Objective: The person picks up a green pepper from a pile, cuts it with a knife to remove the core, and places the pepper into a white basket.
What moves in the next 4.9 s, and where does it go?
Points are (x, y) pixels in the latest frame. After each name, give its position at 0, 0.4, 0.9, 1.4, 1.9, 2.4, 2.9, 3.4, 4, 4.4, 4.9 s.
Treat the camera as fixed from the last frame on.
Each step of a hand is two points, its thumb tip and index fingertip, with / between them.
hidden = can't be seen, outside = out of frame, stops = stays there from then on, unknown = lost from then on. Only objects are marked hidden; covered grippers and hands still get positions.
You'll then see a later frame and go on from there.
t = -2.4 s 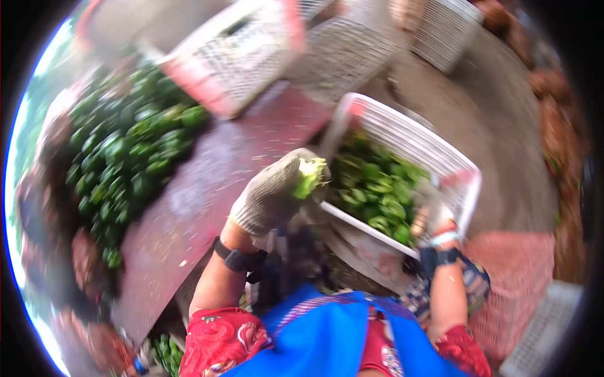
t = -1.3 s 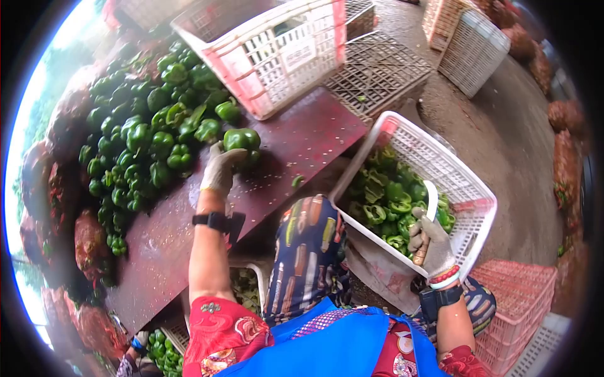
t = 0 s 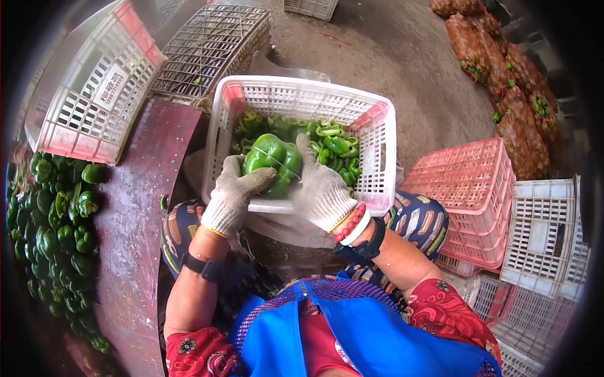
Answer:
curved knife with wooden handle: (296, 175) (299, 172) (302, 167) (310, 174) (364, 129) (368, 129) (308, 163) (318, 174) (323, 158) (332, 178) (330, 201)
large green bell pepper: (272, 164) (253, 154) (285, 181) (286, 213) (234, 143) (257, 155) (284, 163) (279, 176) (293, 150) (312, 140) (330, 154)
pale seedy pepper core: hidden hidden hidden hidden (239, 127) (251, 140) (260, 149) (269, 157) (233, 127) (234, 123) (233, 130)
left hand: (268, 171)/(257, 162) (239, 156)/(248, 146) (287, 208)/(269, 160) (274, 215)/(280, 180) (197, 133)/(232, 116) (232, 146)/(244, 112) (279, 181)/(266, 147) (263, 152)/(270, 150) (242, 139)/(236, 121) (234, 130)/(222, 114) (227, 131)/(236, 123)
right hand: (292, 183)/(308, 136) (305, 175)/(315, 134) (290, 209)/(274, 151) (312, 223)/(282, 163) (376, 137)/(324, 120) (345, 120)/(342, 125) (283, 180)/(287, 156) (292, 185)/(286, 158) (313, 152)/(294, 163) (328, 145)/(307, 152) (334, 135)/(298, 156)

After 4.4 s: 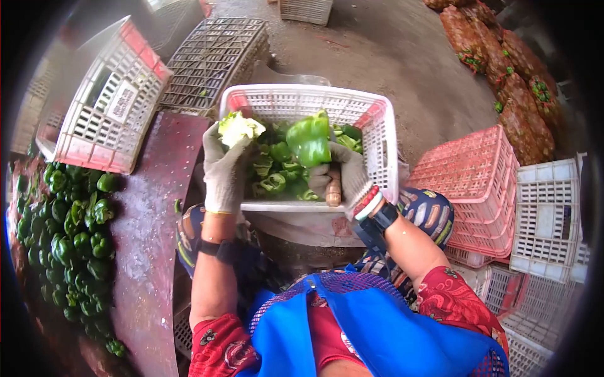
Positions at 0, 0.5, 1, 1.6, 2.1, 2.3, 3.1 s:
curved knife with wooden handle: (333, 174) (331, 194) (226, 164) (213, 119) (321, 139) (317, 140) (314, 154)
large green bell pepper: (310, 139) (326, 149) (202, 114) hidden hidden hidden hidden
pale seedy pepper core: (240, 129) (239, 135) (189, 147) (229, 149) (300, 161) (298, 164) (293, 167)
left hand: (240, 135)/(228, 122) (234, 136)/(241, 129) (192, 138)/(201, 142) (240, 156)/(232, 144) (306, 171)/(296, 155) (302, 162)/(298, 164) (307, 172)/(283, 159)
right hand: (327, 144)/(308, 152) (330, 134)/(298, 154) (202, 90)/(185, 120) (185, 131)/(208, 137) (306, 151)/(306, 155) (300, 144)/(309, 147) (302, 160)/(294, 173)

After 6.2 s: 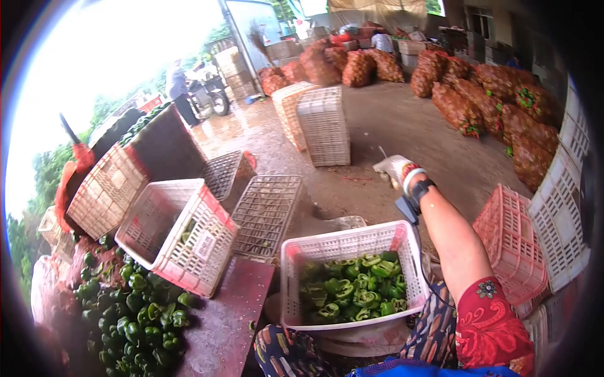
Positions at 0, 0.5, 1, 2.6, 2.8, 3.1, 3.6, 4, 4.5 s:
curved knife with wooden handle: hidden (402, 173) (405, 211) hidden hidden (435, 142) (417, 172) (404, 190) (385, 231)
small green bell pepper: (188, 299) (188, 299) (188, 299) (188, 299) (188, 299) (188, 299) (188, 299) (188, 299) (219, 297)

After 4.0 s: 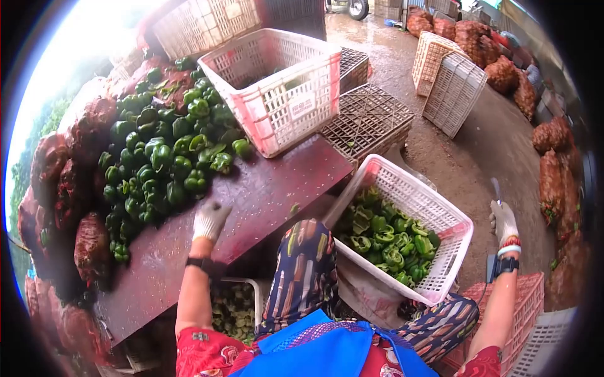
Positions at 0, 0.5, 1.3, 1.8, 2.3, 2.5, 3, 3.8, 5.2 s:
curved knife with wooden handle: (499, 200) (467, 217) (427, 211) (436, 217) (428, 215) (422, 218) (431, 217) (435, 212) (427, 222)
small green bell pepper: (243, 148) (283, 163) (385, 206) (412, 221) (415, 217) (402, 214) (412, 219) (412, 218) (397, 190)
left hand: (230, 209)/(220, 209) (256, 151)/(248, 140) (390, 216)/(386, 202) (416, 225)/(415, 220) (413, 206)/(413, 212) (415, 217)/(403, 212) (414, 215)/(410, 219) (412, 228)/(414, 218) (404, 199)/(401, 188)
right hand: (491, 202)/(492, 209) (463, 215)/(459, 225) (415, 225)/(415, 212) (424, 225)/(418, 216) (415, 220)/(410, 212) (404, 228)/(411, 213) (410, 227)/(411, 215) (421, 221)/(420, 210) (413, 224)/(421, 212)

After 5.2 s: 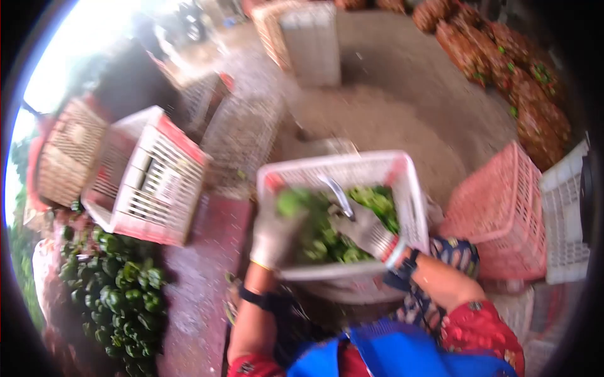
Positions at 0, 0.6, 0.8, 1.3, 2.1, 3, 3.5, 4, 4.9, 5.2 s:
curved knife with wooden handle: (346, 208) (354, 196) (358, 191) (366, 186) (345, 202) (367, 199) (384, 170) (371, 184) (350, 207) (345, 207)
small green bell pepper: (293, 203) (322, 221) (326, 215) (326, 199) (334, 211) (348, 211) (366, 185) (354, 199) (336, 219) (329, 219)
left hand: (302, 210)/(294, 199) (307, 220)/(327, 216) (309, 214)/(324, 211) (321, 204)/(318, 200) (333, 224)/(337, 216) (344, 224)/(338, 226) (216, 261)/(222, 262) unknown
right hand: (332, 224)/(334, 202) (340, 209)/(332, 216) (346, 199)/(336, 208) (350, 189)/(341, 196) (334, 224)/(332, 211) (348, 200)/(348, 211) (375, 169)/(364, 184) unknown

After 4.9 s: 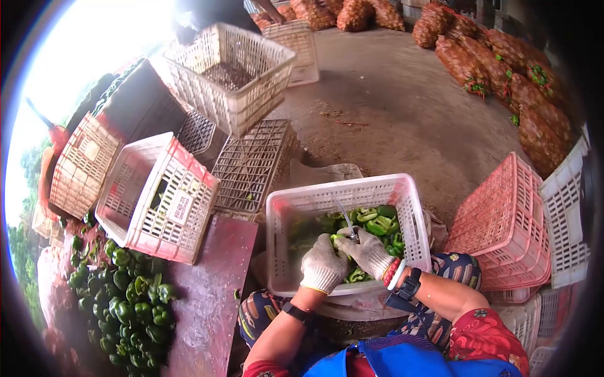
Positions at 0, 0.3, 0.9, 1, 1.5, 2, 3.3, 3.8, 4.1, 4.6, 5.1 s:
curved knife with wooden handle: (350, 228) (345, 229) (349, 227) (349, 238) (357, 221) (363, 221) (345, 228) (348, 223) (371, 228) (350, 236) (327, 247)
small green bell pepper: (338, 240) (331, 240) (336, 239) (337, 240) (339, 238) (313, 235) (337, 244) (337, 236) hidden hidden hidden
green bell pepper: (166, 292) (166, 292) (166, 292) (166, 292) (166, 292) (166, 292) (166, 292) (166, 292) (166, 292) (162, 287) (256, 261)
left hand: (341, 246)/(330, 243) (335, 244)/(326, 242) (336, 245)/(330, 233) (338, 246)/(329, 237) (334, 246)/(334, 227) (305, 227)/(305, 216) (332, 246)/(327, 246) (313, 236)/(318, 247) (248, 362)/(250, 356) (170, 280)/(160, 288) (268, 274)/(242, 246)
right hand: (337, 240)/(338, 234) (331, 243)/(332, 237) (335, 243)/(339, 234) (333, 245)/(339, 234) (340, 237)/(340, 230) (348, 225)/(354, 217) (338, 236)/(338, 241) (347, 227)/(342, 238) (356, 240)/(363, 230) (344, 247)/(351, 246) (320, 252)/(312, 248)

